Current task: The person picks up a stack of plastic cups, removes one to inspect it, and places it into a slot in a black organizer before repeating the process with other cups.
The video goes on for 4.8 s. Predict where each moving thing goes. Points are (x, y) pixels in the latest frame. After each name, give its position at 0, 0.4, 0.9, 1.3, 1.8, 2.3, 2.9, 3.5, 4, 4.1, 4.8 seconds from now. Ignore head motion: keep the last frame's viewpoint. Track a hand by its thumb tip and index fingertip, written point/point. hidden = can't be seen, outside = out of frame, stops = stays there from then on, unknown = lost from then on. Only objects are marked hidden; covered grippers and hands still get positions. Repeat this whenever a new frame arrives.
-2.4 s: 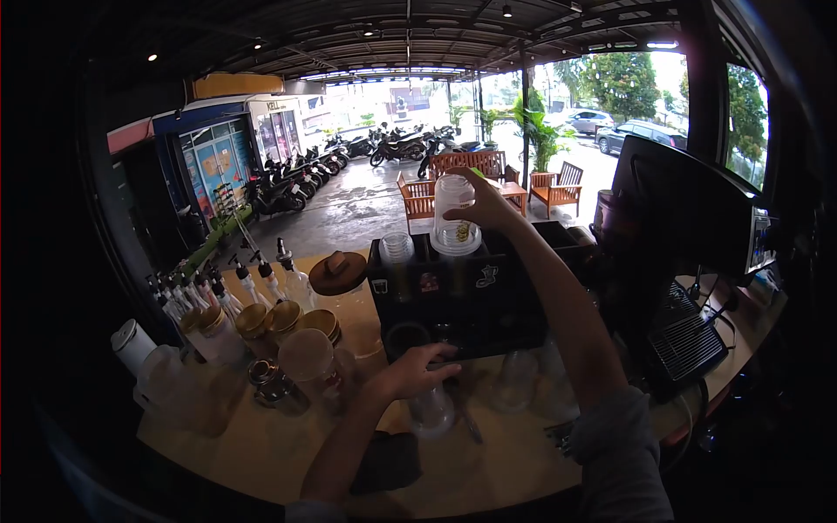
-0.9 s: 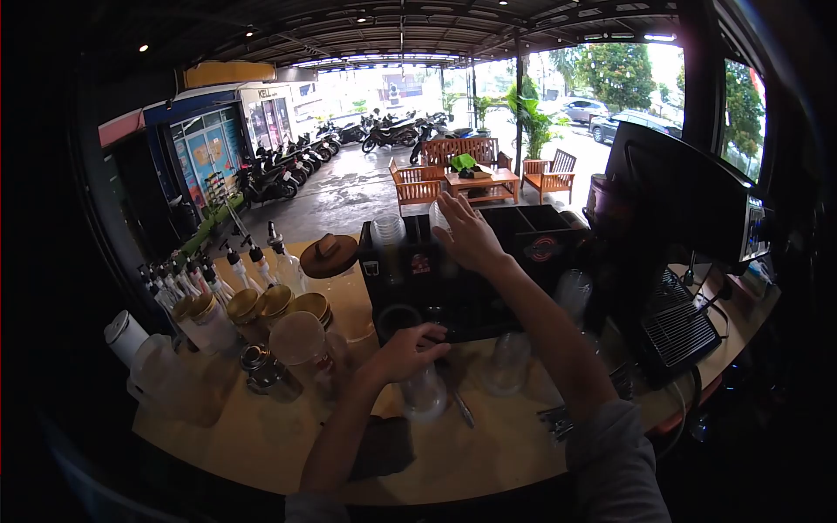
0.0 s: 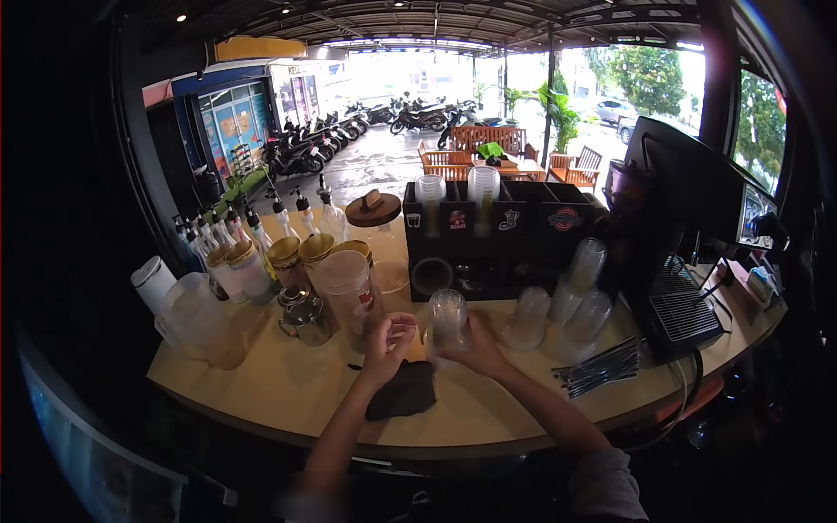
stack of clear plastic cups: hidden hidden hidden hidden (489, 267) (479, 286) (455, 301) (434, 317) (451, 318) stops
stack of clear plastic cups: (447, 326) (458, 312) (474, 300) (472, 301) (453, 340) (440, 346) (444, 362) (452, 360) stops
left hand: (412, 327)/(411, 317) (430, 331)/(417, 310) (458, 329)/(460, 316) (457, 333)/(455, 316) (448, 353)/(444, 324) (460, 344)/(425, 318) (451, 361)/(419, 315) (424, 338)/(406, 293) (437, 327)/(422, 291) (430, 315)/(422, 294) (421, 312)/(434, 304)
right hand: (439, 350)/(457, 306) (457, 318)/(465, 298) (471, 333)/(477, 277) (464, 342)/(475, 282) (469, 325)/(480, 274) (462, 346)/(484, 272) (467, 359)/(469, 291) (483, 330)/(483, 285) (504, 314)/(500, 284) (498, 326)/(494, 285) (498, 301)/(493, 276)

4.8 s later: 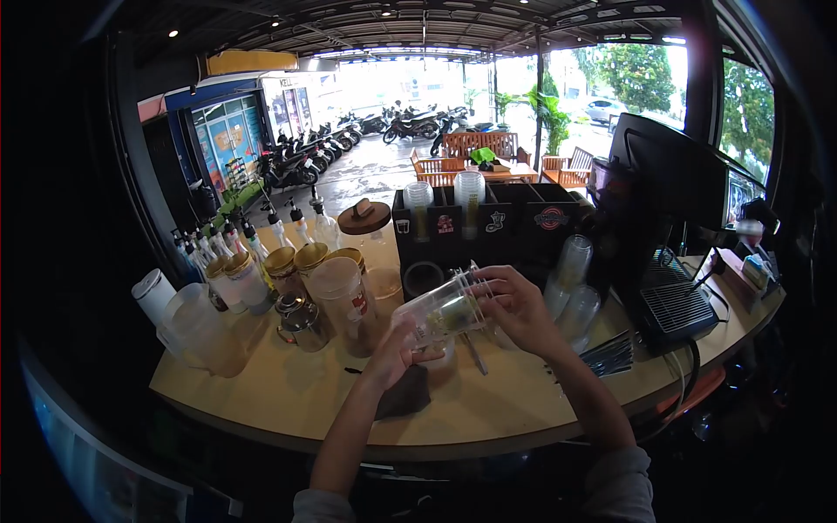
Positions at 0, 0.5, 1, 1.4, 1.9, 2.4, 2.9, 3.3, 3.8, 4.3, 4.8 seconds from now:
stack of clear plastic cups: (439, 311) (445, 306) (446, 295) (444, 297) (449, 302) (448, 303) (447, 307) (447, 308) (448, 303) (451, 293) (489, 284)
left hand: (409, 312)/(423, 304) (407, 311)/(414, 299) (398, 302)/(417, 296) (403, 300)/(422, 296) (409, 304)/(426, 301) (416, 308)/(425, 295) (418, 305)/(429, 296) (426, 313)/(431, 304) (433, 311)/(420, 284) (447, 298)/(434, 281) (498, 307)/(473, 256)
right hand: (481, 297)/(475, 273) (486, 302)/(485, 269) (498, 284)/(488, 249) (490, 289)/(480, 259) (492, 302)/(483, 269) (494, 304)/(490, 263) (487, 316)/(484, 274) (490, 316)/(489, 274) (492, 309)/(489, 299) (492, 320)/(493, 308) (492, 308)/(506, 250)

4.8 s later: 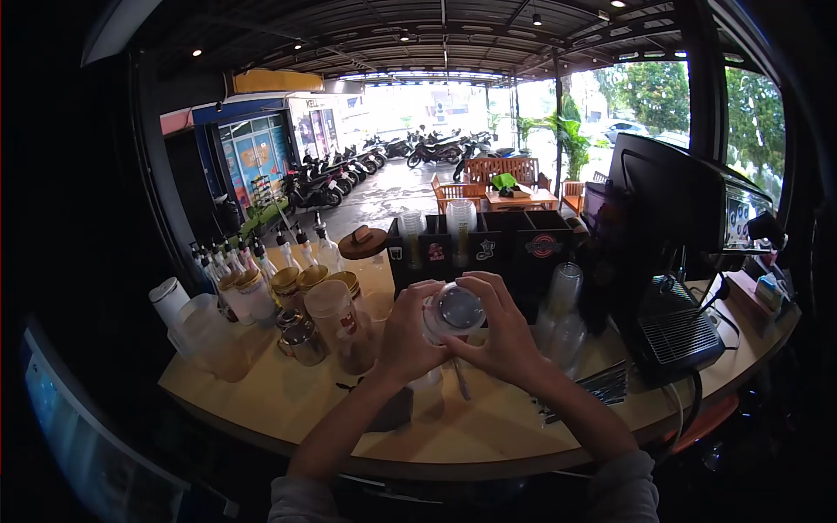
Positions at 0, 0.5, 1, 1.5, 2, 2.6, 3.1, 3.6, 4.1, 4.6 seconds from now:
stack of clear plastic cups: (455, 311) (413, 195) (409, 210) (409, 221) (408, 221) (403, 224) (409, 230) stops
stack of clear plastic cups: (426, 379) (426, 379) (426, 379) (426, 379) (426, 379) (426, 379) (426, 379) (416, 352) (449, 338) (461, 330)
left hand: (463, 334)/(437, 284) (382, 259)/(371, 222) (387, 267)/(388, 233) (387, 270)/(388, 232) (385, 272)/(388, 232) (391, 267)/(388, 231) (408, 309)/(404, 279) (404, 379)/(391, 355) (416, 360)/(418, 344) (425, 354)/(437, 339)
right hand: (451, 335)/(463, 279) (409, 195)/(422, 154) (395, 203)/(403, 177) (399, 223)/(401, 195) (399, 225)/(404, 198) (396, 226)/(402, 195) (430, 314)/(431, 282) (405, 376)/(430, 342) (435, 356)/(440, 343) (436, 367)/(452, 332)

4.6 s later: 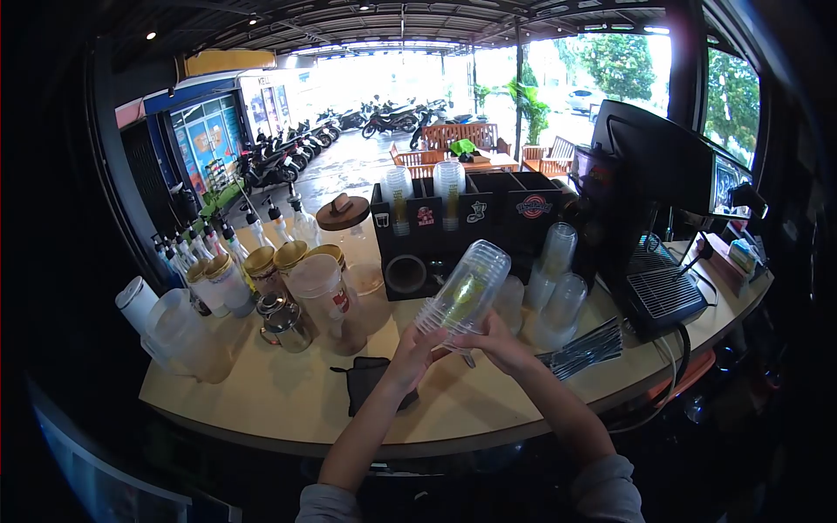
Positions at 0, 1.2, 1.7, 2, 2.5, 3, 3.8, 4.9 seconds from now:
stack of clear plastic cups: hidden (431, 286) (392, 326) (376, 321) (387, 304) (406, 307) (407, 313) (438, 310)
stack of clear plastic cups: (463, 295) (420, 349) stops
left hand: (438, 325)/(444, 308) (438, 363)/(403, 333) (375, 334)/(347, 283) (369, 343)/(344, 305) (349, 313)/(371, 298) (379, 330)/(374, 301) (386, 322)/(392, 305) (413, 303)/(430, 301)
right hand: (453, 337)/(459, 299) (436, 340)/(440, 284) (439, 353)/(423, 294) (425, 323)/(412, 312) (429, 303)/(422, 287) (451, 289)/(442, 274) (460, 296)/(447, 284) (486, 314)/(477, 303)

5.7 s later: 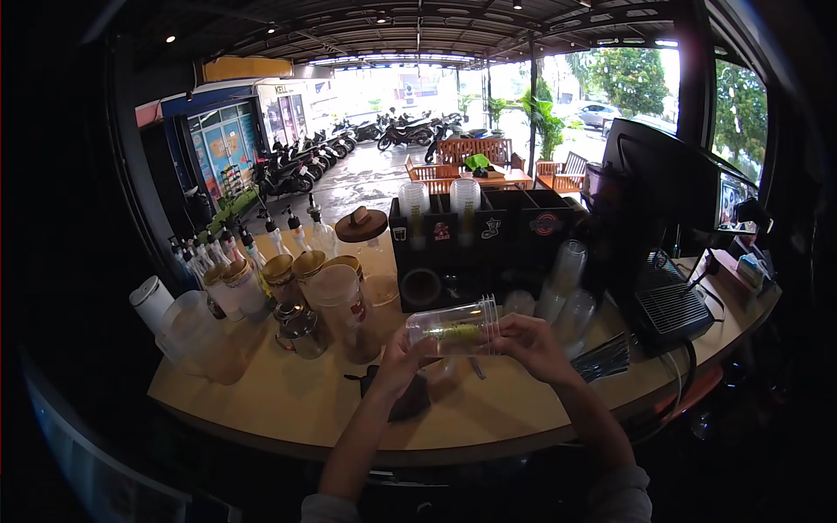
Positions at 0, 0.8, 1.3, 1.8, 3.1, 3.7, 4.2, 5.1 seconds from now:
stack of clear plastic cups: (452, 328) (441, 307) (506, 305) (497, 219) (462, 193) (460, 194) (464, 192) (464, 202)
stack of clear plastic cups: (439, 375) (439, 375) (439, 375) (439, 375) (439, 375) (439, 375) (439, 375) (420, 344)
left hand: (428, 332)/(431, 317) (444, 316)/(418, 282) (517, 325)/(494, 274) (467, 281)/(450, 230) (444, 257)/(438, 210) (446, 256)/(438, 210) (451, 241)/(439, 204) (424, 363)/(399, 335)
right hand: (493, 340)/(487, 332) (494, 342)/(498, 313) (501, 328)/(518, 269) (498, 229)/(516, 180) (456, 202)/(454, 170) (456, 201)/(456, 169) (463, 205)/(467, 166) (429, 366)/(430, 326)

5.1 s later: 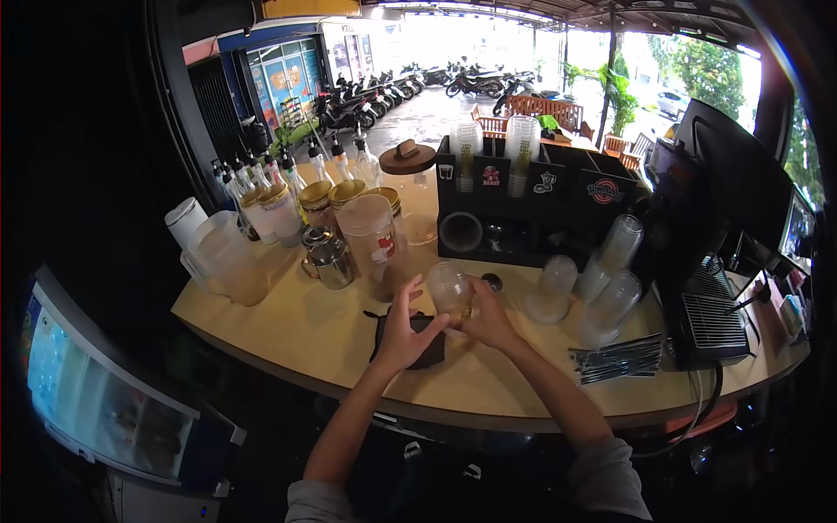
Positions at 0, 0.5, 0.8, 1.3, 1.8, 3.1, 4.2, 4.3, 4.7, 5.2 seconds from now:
stack of clear plastic cups: (450, 293) (429, 289) (431, 293) (437, 302) (429, 295) (433, 281) (440, 280) (440, 280) (455, 270) (497, 242)
left hand: (444, 314)/(424, 279) (413, 295)/(407, 271) (412, 311)/(409, 271) (419, 322)/(416, 277) (410, 312)/(407, 272) (416, 296)/(411, 257) (423, 298)/(419, 257) (426, 298)/(417, 254) (441, 286)/(416, 232) (500, 269)/(481, 176)
right hand: (450, 319)/(461, 275) (464, 311)/(462, 287) (467, 305)/(455, 290) (472, 318)/(464, 298) (463, 307)/(455, 295) (468, 290)/(459, 275) (473, 292)/(465, 278) (474, 295)/(466, 279) (486, 298)/(494, 270) (488, 263)/(495, 200)

